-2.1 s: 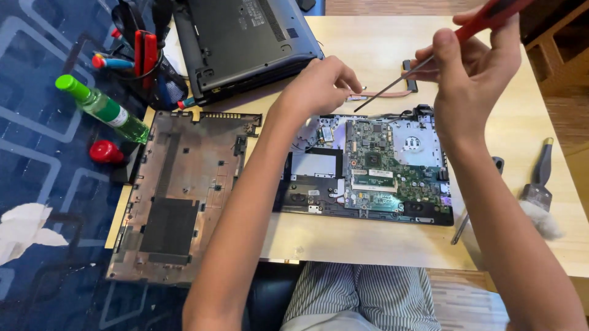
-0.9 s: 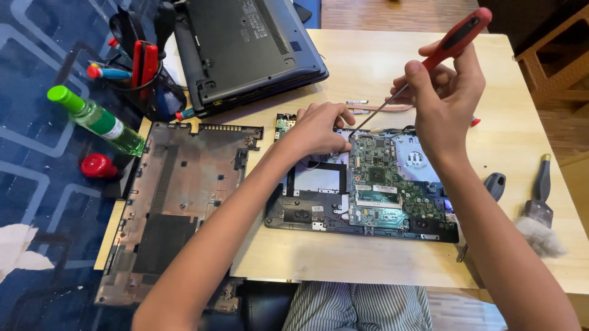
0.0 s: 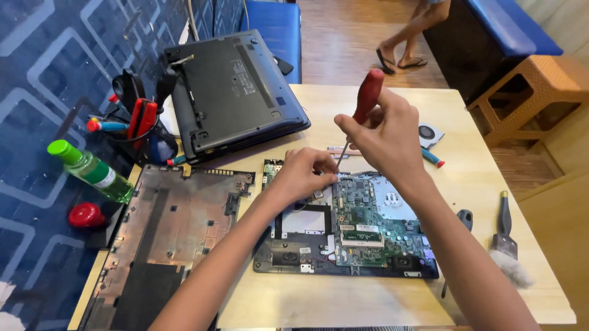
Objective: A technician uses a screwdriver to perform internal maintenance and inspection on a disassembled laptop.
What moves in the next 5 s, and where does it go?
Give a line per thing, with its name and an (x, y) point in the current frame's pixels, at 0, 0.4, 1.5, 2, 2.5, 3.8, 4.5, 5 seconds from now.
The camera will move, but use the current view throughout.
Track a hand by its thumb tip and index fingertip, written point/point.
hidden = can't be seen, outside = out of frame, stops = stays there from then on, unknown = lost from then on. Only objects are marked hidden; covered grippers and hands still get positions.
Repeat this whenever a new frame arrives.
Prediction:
long red-handled screwdriver: (360, 117) (364, 120) (356, 130) (378, 112) (367, 123) (435, 95) (474, 129) (444, 155)
left hand: (335, 182)/(337, 176) (337, 181)/(339, 178) (355, 171)/(350, 165) (362, 153)/(364, 153) (354, 155)/(353, 162) (352, 163)/(342, 145) (339, 163)/(322, 167) (335, 169)/(324, 160)
right hand: (340, 117)/(355, 119) (347, 132)/(341, 98) (344, 146)/(353, 134) (360, 130)/(348, 109) (350, 141)/(335, 118) (426, 83)/(426, 70) (466, 113)/(465, 111) (435, 131)/(437, 120)

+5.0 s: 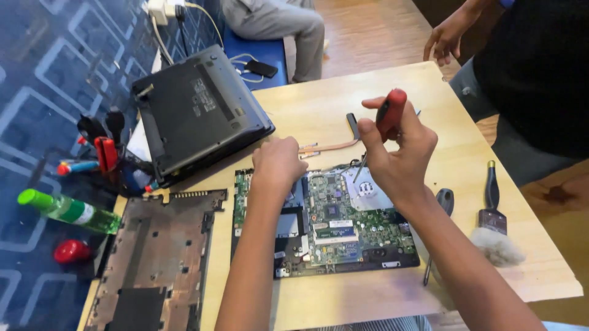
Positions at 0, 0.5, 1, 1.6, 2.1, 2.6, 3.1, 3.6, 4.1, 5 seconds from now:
long red-handled screwdriver: (380, 134) (456, 97) (513, 118) (481, 98) (448, 89) (444, 95) (445, 99) (448, 101) (453, 102) (458, 103)
left hand: (305, 162)/(295, 155) (298, 170)/(306, 166) (300, 174)/(308, 164) (351, 183)/(354, 152) (349, 163)/(355, 155) (350, 163)/(352, 156) (351, 163)/(353, 156) (353, 165)/(355, 159) (356, 169)/(356, 162) (348, 160)/(350, 152)
right hand: (363, 111)/(369, 99) (440, 78)/(431, 87) (495, 103)/(489, 108) (471, 67)/(468, 76) (448, 53)/(438, 62) (446, 61)/(434, 71) (448, 68)/(438, 77) (449, 73)/(439, 81) (457, 72)/(445, 82) (467, 74)/(452, 84)

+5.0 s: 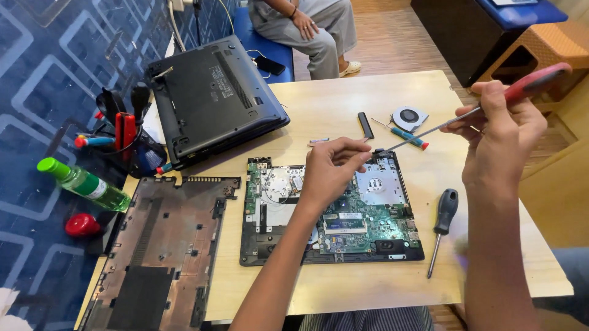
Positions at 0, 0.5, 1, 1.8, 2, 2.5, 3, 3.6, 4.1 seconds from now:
long red-handled screwdriver: (480, 108) (487, 110) (484, 122) (481, 122) (480, 122) (477, 126) (471, 121) (456, 115) (452, 117)
left hand: (369, 155)/(371, 149) (354, 137)/(354, 139) (342, 129)/(353, 143) (348, 133)/(353, 151) (349, 135)/(353, 152) (349, 135)/(352, 153) (350, 137)/(352, 153) (340, 131)/(345, 147) (335, 130)/(343, 147)
right hand: (491, 80)/(474, 89) (507, 90)/(489, 96) (516, 107)/(498, 107) (505, 104)/(489, 110) (503, 103)/(491, 111) (499, 109)/(489, 113) (484, 106)/(477, 106) (470, 97)/(463, 104) (472, 97)/(465, 104)

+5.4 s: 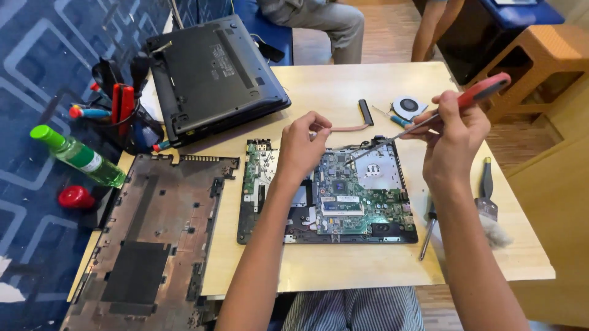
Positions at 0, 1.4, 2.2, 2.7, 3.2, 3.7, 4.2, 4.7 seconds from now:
long red-handled screwdriver: (437, 115) (387, 138) (400, 137) (398, 138) (391, 135) (402, 129) (398, 134) (390, 138)
left hand: (326, 130)/(330, 129) (334, 243)/(321, 201) (319, 191)/(318, 195) (319, 192)/(320, 192) (312, 195)/(313, 192) (314, 200)/(311, 181) (313, 205)/(312, 189) (314, 206)/(311, 189)
right hand: (443, 92)/(432, 100) (382, 119)/(382, 124) (403, 117)/(398, 123) (400, 118)/(396, 122) (393, 115)/(387, 127) (407, 107)/(400, 121) (396, 112)/(395, 120) (384, 115)/(383, 125)

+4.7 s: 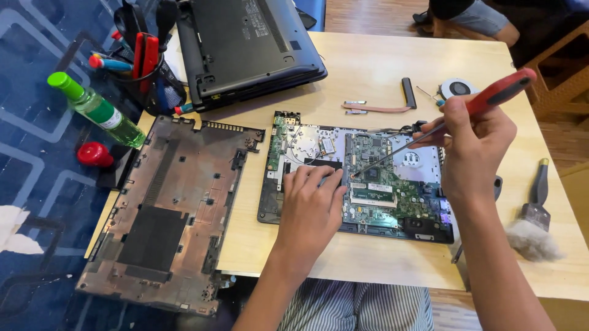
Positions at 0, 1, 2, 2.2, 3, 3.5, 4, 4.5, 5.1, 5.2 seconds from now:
long red-handled screwdriver: (449, 122) (438, 126) (392, 97) (386, 103) (405, 121) (399, 124) (401, 110) (404, 115) (390, 121) (394, 117)
left hand: (344, 189)/(343, 171) (340, 195)/(353, 178) (372, 153)/(375, 147) (372, 156)/(372, 144) (374, 167)/(381, 144) (378, 159)/(387, 138) (379, 153)/(385, 138) (370, 161)/(375, 144) stops
right hand: (449, 94)/(441, 106) (423, 114)/(424, 121) (384, 108)/(369, 69) (374, 118)/(384, 101) (403, 132)/(403, 114) (385, 140)/(383, 125) (404, 120)/(379, 99) (411, 127)/(388, 102) (382, 137)/(377, 115) (373, 140)/(379, 119)

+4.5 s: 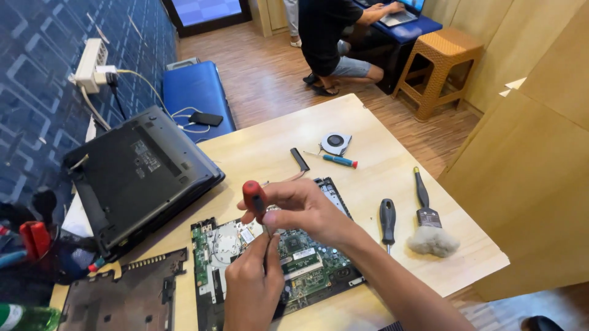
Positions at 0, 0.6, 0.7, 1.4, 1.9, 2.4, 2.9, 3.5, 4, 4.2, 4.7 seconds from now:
long red-handled screwdriver: (260, 212) (265, 211) (266, 207) (268, 221) (394, 150) (408, 157) (381, 141) (361, 144) (359, 151) (358, 154) (355, 157)
left hand: (275, 242)/(274, 224) (273, 244)/(273, 224) (271, 244)/(271, 226) (274, 250)/(277, 245) (290, 252)/(271, 225) (292, 243)/(274, 220) (312, 224)/(304, 204) (299, 217)/(300, 214) (295, 222)/(297, 223) (296, 223)/(296, 221) (293, 223)/(294, 227)
right hand: (265, 222)/(246, 205) (263, 227)/(255, 209) (258, 232)/(256, 213) (265, 237)/(256, 222) (389, 139)/(390, 140) (395, 147)/(399, 152) (380, 122)/(378, 128) (364, 127)/(359, 130) (362, 138)/(359, 137) (359, 142)/(357, 140) (354, 145)/(355, 144)

